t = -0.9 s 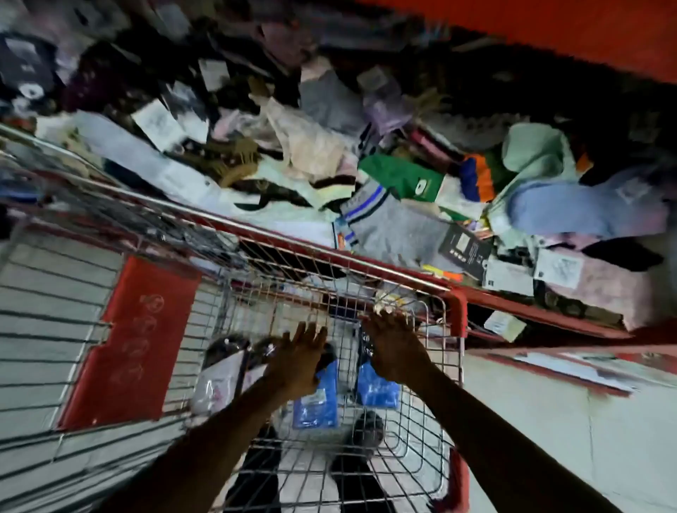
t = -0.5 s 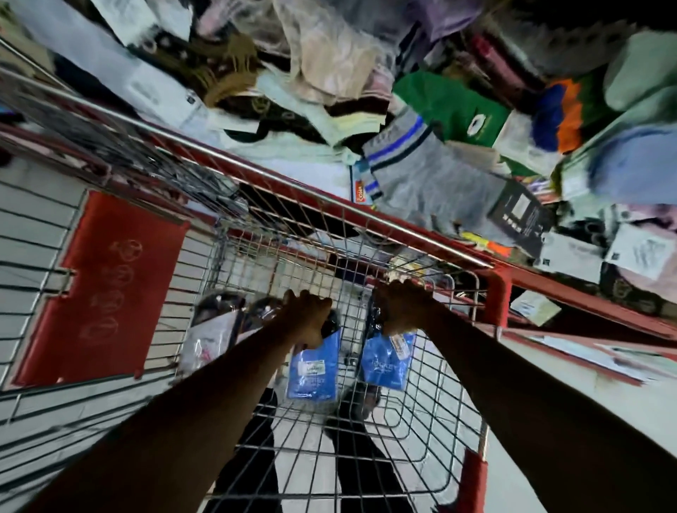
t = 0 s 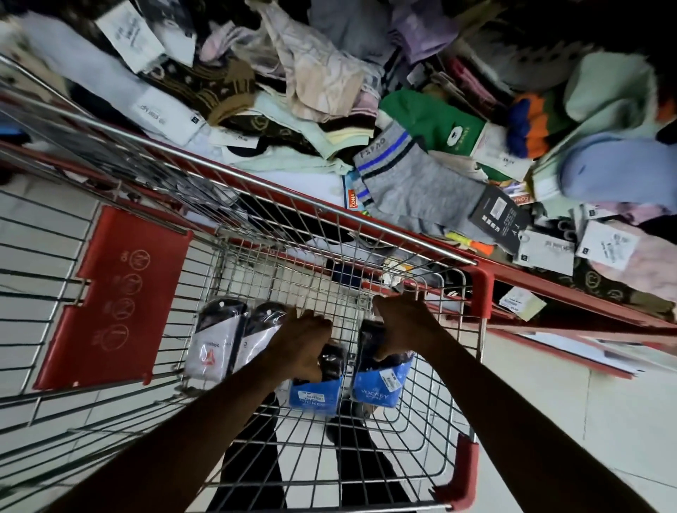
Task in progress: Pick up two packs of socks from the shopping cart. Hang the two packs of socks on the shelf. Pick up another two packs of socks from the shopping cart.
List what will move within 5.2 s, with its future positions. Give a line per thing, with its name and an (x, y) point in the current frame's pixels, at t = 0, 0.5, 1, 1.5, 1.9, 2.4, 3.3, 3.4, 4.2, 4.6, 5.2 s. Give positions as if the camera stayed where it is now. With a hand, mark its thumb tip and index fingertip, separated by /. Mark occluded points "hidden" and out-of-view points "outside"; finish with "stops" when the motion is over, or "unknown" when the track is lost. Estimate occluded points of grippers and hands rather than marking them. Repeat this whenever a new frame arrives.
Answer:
blue and black Jockey sock pack: (316, 379) (319, 332) hidden hidden hidden hidden hidden hidden hidden hidden hidden
blue and black Jockey sock pack: (381, 365) (394, 325) hidden hidden hidden hidden hidden hidden hidden hidden hidden
grey and black Reebok sock pack: (215, 340) (215, 340) (215, 340) (215, 340) (215, 340) (215, 340) (215, 340) (215, 340) (215, 352) (204, 362) (148, 229)
grey and black Reebok sock pack: (260, 336) (260, 336) (260, 336) (260, 336) (260, 336) (260, 336) (260, 336) (260, 336) (263, 358) (251, 364) (247, 205)
left hand: (321, 372)/(322, 334) (308, 352)/(317, 288) unknown
right hand: (374, 362)/(376, 308) (385, 325)/(397, 266) unknown

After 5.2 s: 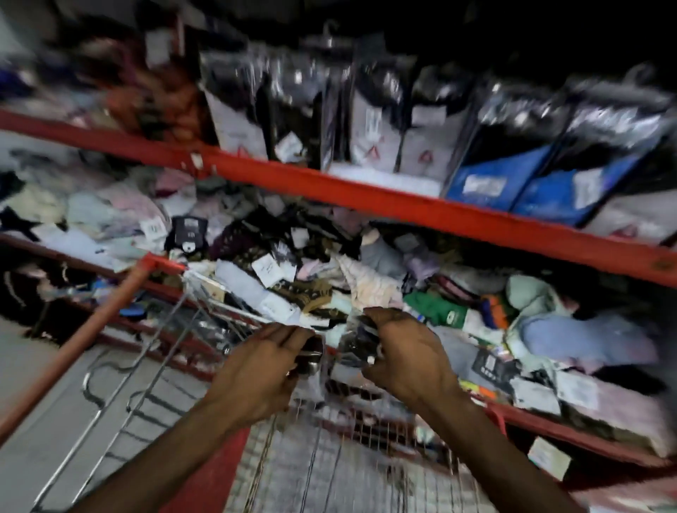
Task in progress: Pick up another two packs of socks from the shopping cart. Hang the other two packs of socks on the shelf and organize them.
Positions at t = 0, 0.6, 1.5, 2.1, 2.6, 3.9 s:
grey and black Reebok sock pack: (305, 368) (359, 139) (381, 63) (370, 106) (377, 101) (366, 110)
grey and black Reebok sock pack: (358, 354) (460, 84) (436, 125) (432, 124) (432, 120) (441, 126)
left hand: (284, 399)/(303, 344) (346, 167)/(371, 72) (378, 75)/outside (362, 113)/(389, 58) (380, 105)/(397, 29) (417, 125)/(422, 56)
right hand: (363, 365)/(362, 311) (443, 120)/(459, 20) (442, 122)/(447, 87) (441, 118)/(451, 43) (430, 97)/(454, 27) (513, 122)/(578, 64)

